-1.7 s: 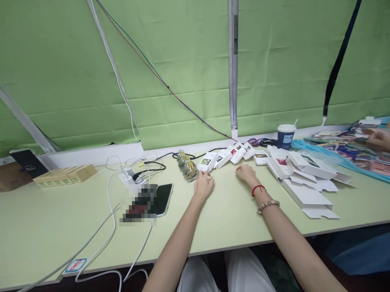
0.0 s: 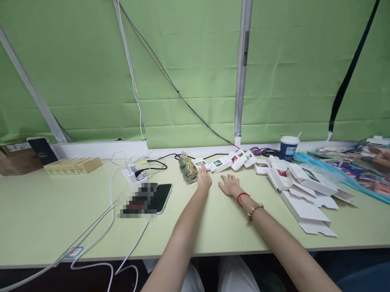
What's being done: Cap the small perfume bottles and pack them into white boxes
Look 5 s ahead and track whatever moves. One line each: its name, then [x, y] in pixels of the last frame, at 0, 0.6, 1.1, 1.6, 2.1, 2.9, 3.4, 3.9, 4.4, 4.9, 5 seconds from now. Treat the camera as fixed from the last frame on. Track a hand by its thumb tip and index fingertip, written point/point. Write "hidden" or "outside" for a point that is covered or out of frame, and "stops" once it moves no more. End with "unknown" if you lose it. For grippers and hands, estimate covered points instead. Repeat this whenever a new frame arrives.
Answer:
white perfume box with green picture: [200, 164] [215, 170] [199, 187] [188, 187] [206, 191] stops
white cardboard box liner: [307, 214] [307, 214] [307, 214] [307, 214] [309, 218] [221, 202] [220, 195] [220, 199] [213, 192] [212, 189] [213, 189]
left hand: [210, 176]/[209, 172] [219, 181]/[221, 170] [202, 197]/[195, 183] [195, 194]/[186, 182] [211, 205]/[215, 202] [224, 211]/[211, 190] [208, 194]/[208, 206] unknown
right hand: [219, 182]/[222, 176] [220, 184]/[223, 178] [247, 200]/[243, 193] [258, 211]/[265, 202] [273, 207]/[282, 194] [226, 209]/[227, 194] [226, 205]/[237, 183] [227, 203]/[236, 184] [219, 193]/[220, 190] [218, 195]/[218, 188] [218, 195]/[216, 190]

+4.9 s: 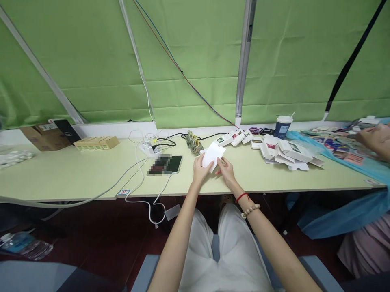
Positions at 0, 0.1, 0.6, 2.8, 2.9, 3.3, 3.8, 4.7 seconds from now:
white cardboard box liner: [213, 155] [214, 155] [206, 156] [215, 160] [215, 161] [229, 160] stops
left hand: [212, 162]/[205, 153] [214, 163]/[206, 153] [215, 165]/[199, 151] [219, 170]/[215, 163] [219, 169]/[215, 162] [213, 162]/[213, 161] [216, 168]/[219, 162] [208, 159]/[200, 148]
right hand: [217, 158]/[217, 156] [217, 158]/[216, 157] [214, 161]/[211, 160] [209, 170]/[218, 157] [209, 169]/[217, 158] [224, 158]/[230, 158] [222, 159]/[228, 158] [225, 159]/[222, 158]

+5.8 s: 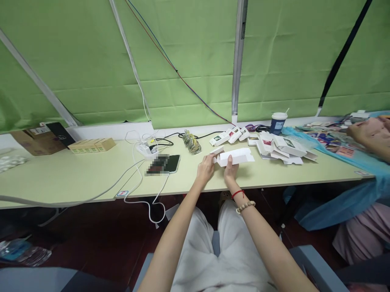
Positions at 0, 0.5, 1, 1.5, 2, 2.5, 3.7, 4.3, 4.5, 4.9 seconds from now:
white perfume box with green picture: [216, 153] [221, 155] [217, 158] [212, 164] [212, 160] [212, 160] [212, 163] [206, 155] [201, 161] [205, 160]
white cardboard box liner: [235, 157] [236, 157] [231, 156] [213, 147] [213, 151] hidden hidden hidden hidden hidden
left hand: [212, 164]/[216, 157] [214, 163]/[218, 159] [213, 164]/[216, 157] [205, 157]/[203, 152] [210, 160]/[205, 148] [208, 159]/[207, 154] [208, 159]/[208, 155] [201, 155]/[192, 151] [206, 156]/[200, 152] [200, 155]/[205, 156]
right hand: [230, 155]/[229, 154] [223, 154]/[230, 154] [218, 157]/[225, 155] [218, 157]/[226, 147] [214, 160]/[220, 148] [210, 161]/[221, 149] [215, 159]/[216, 154] [209, 165]/[211, 152] [206, 169]/[204, 159] [222, 159]/[218, 156]

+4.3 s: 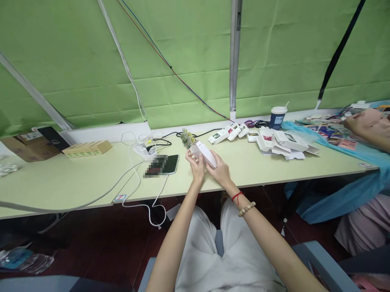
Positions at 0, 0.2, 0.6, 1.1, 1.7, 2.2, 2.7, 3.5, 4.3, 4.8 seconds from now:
white perfume box with green picture: [205, 154] [201, 160] [205, 159] [198, 155] [212, 150] [208, 145] [211, 143] [227, 134] [213, 140] [209, 141]
small glass perfume bottle with gold top: [193, 146] [193, 146] [193, 146] [193, 146] [193, 146] [194, 146] [197, 141] [210, 145] [201, 142] [199, 142]
left hand: [200, 154]/[190, 150] [205, 155]/[199, 151] [199, 155]/[204, 155] [200, 156]/[198, 155] [198, 152]/[204, 154] [195, 151]/[189, 145] [198, 148]/[195, 145] [211, 152]/[207, 151] [200, 145]/[195, 142] [199, 144]/[200, 143]
right hand: [209, 164]/[210, 151] [206, 169]/[204, 158] [222, 158]/[218, 155] [214, 168]/[212, 159] [206, 155]/[208, 158] [207, 148]/[209, 149] [210, 146]/[212, 146] [225, 137]/[227, 140] [214, 144]/[215, 142] [211, 146]/[213, 143]

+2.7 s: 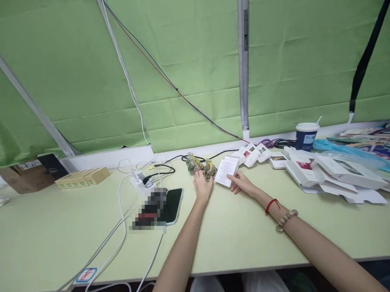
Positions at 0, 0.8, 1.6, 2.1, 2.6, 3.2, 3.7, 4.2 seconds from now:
white perfume box with green picture: [227, 170] [248, 158] [230, 168] [225, 169] [227, 170] [223, 171] [229, 167] [229, 166]
small glass perfume bottle with gold top: [210, 170] [228, 177] [215, 172] stops
small glass perfume bottle with gold top: [205, 166] [205, 166] [205, 166] [206, 170] [207, 170] [205, 176] [206, 179] [222, 182]
left hand: [211, 177]/[206, 174] [228, 184]/[223, 182] [213, 174]/[205, 169] [211, 173]/[212, 170] [212, 172]/[215, 176] [208, 177]/[201, 173] [205, 178]/[206, 177] [226, 183]/[224, 181]
right hand: [227, 175]/[229, 175] [246, 163]/[249, 166] [232, 173]/[233, 170] [228, 177]/[230, 171] [228, 175]/[229, 172] [225, 179]/[225, 174] [230, 175]/[231, 171] [230, 175]/[230, 172]

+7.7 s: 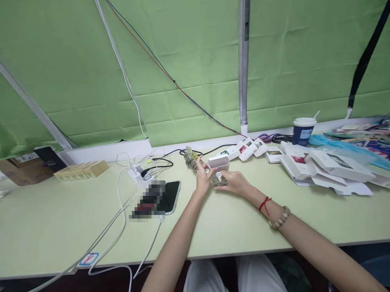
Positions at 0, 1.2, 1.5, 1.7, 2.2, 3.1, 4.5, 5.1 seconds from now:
white perfume box with green picture: [218, 165] [224, 169] [224, 169] [223, 169] [226, 163] [225, 163] [223, 169] [224, 169]
small glass perfume bottle with gold top: [219, 179] [223, 161] [223, 160] hidden hidden hidden hidden hidden
left hand: [214, 166]/[202, 155] [219, 169]/[214, 157] [220, 169]/[215, 158] [219, 168]/[216, 159] [224, 170]/[222, 161] [224, 171]/[224, 168] [216, 167]/[216, 158] [217, 166]/[213, 158]
right hand: [215, 188]/[219, 180] [227, 162]/[224, 154] [229, 160]/[224, 154] [225, 163]/[224, 154] [227, 162]/[225, 155] [225, 165]/[224, 159] [231, 160]/[229, 154] [232, 159]/[230, 155]

